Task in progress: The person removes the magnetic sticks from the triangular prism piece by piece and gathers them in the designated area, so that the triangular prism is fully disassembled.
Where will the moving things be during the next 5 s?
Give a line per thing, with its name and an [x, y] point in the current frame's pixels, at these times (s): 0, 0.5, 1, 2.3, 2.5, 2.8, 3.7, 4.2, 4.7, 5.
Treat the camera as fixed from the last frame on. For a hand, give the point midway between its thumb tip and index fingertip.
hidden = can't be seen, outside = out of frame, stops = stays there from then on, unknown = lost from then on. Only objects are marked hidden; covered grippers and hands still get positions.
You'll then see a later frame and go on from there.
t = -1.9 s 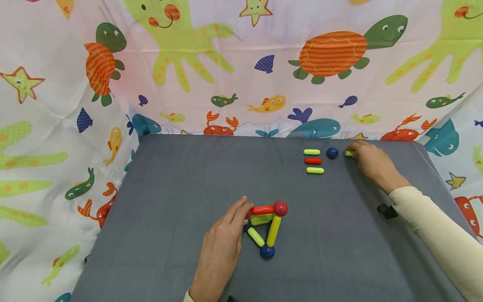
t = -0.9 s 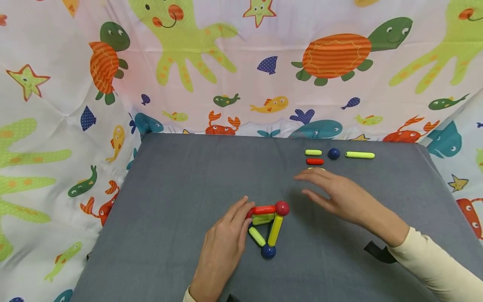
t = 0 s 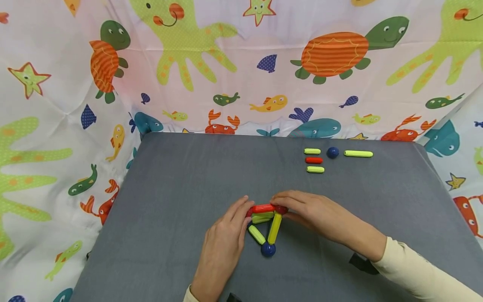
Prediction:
red magnetic ball: [281, 208] [281, 209] [281, 209] [291, 207] [293, 208] [295, 208] [312, 193] [333, 174] [339, 168] [335, 165]
right hand: [279, 213] [279, 212] [279, 214] [288, 213] [288, 214] [288, 213] [305, 197] [327, 177] [335, 169] [334, 167]

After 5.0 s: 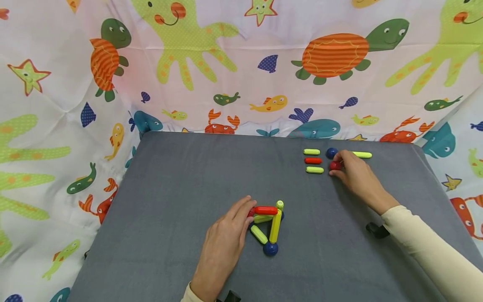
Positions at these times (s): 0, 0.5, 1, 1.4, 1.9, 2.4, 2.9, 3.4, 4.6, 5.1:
short lime green magnetic stick: [280, 206] [280, 206] [280, 206] [280, 206] [282, 205] [290, 209] [295, 211] [293, 211] [306, 196] [317, 182]
right hand: [334, 167] [332, 166] [334, 168] [303, 195] [278, 210] [285, 212] [288, 213] [286, 214] [300, 197] [312, 183]

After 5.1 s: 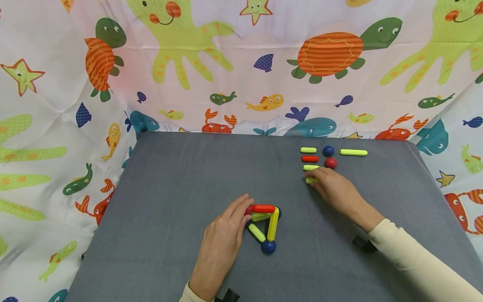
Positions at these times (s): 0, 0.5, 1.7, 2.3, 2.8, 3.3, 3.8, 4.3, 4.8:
long yellow magnetic stick: [272, 225] [272, 225] [273, 227] [284, 239] [291, 247] [288, 247] [285, 248] [284, 248] [289, 240]
right hand: [309, 181] [308, 179] [275, 219] [290, 238] [291, 249] [282, 249] [276, 249] [276, 250] [282, 241]

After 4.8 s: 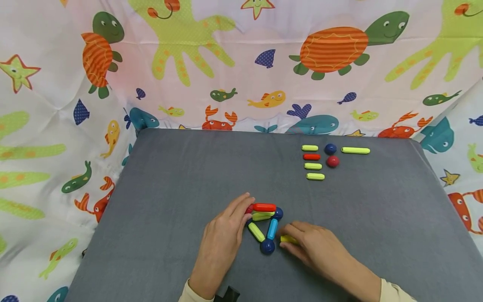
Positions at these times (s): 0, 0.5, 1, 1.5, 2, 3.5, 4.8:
long yellow magnetic stick: [290, 240] [337, 193] [354, 170] [354, 163] [354, 162] [361, 163] [361, 163]
right hand: [283, 240] [330, 195] [349, 172] [350, 164] [350, 162] [274, 201] [254, 210]

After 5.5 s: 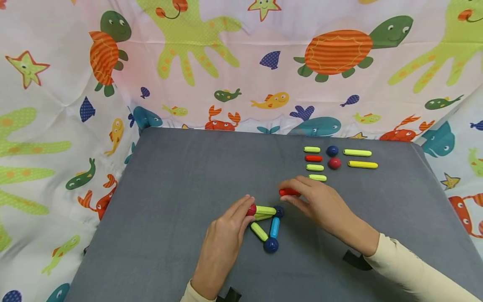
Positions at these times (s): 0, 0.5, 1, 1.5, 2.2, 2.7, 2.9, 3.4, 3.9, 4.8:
short red magnetic stick: [290, 192] [315, 189] [324, 188] [321, 190] stops
left hand: [257, 209] [257, 209] [257, 209] [254, 207] [252, 216] stops
right hand: [282, 196] [313, 191] [323, 191] [320, 191] [319, 191] [305, 194] [287, 200] [254, 206] [249, 210] [250, 209]

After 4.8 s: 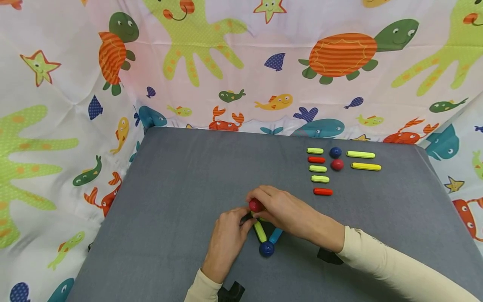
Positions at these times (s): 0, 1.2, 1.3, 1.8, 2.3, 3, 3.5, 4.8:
red magnetic ball: [256, 205] [297, 192] [305, 190] [337, 182] [344, 180] stops
right hand: [253, 208] [292, 196] [299, 194] [333, 187] [339, 183] [338, 182] [339, 182] [274, 218]

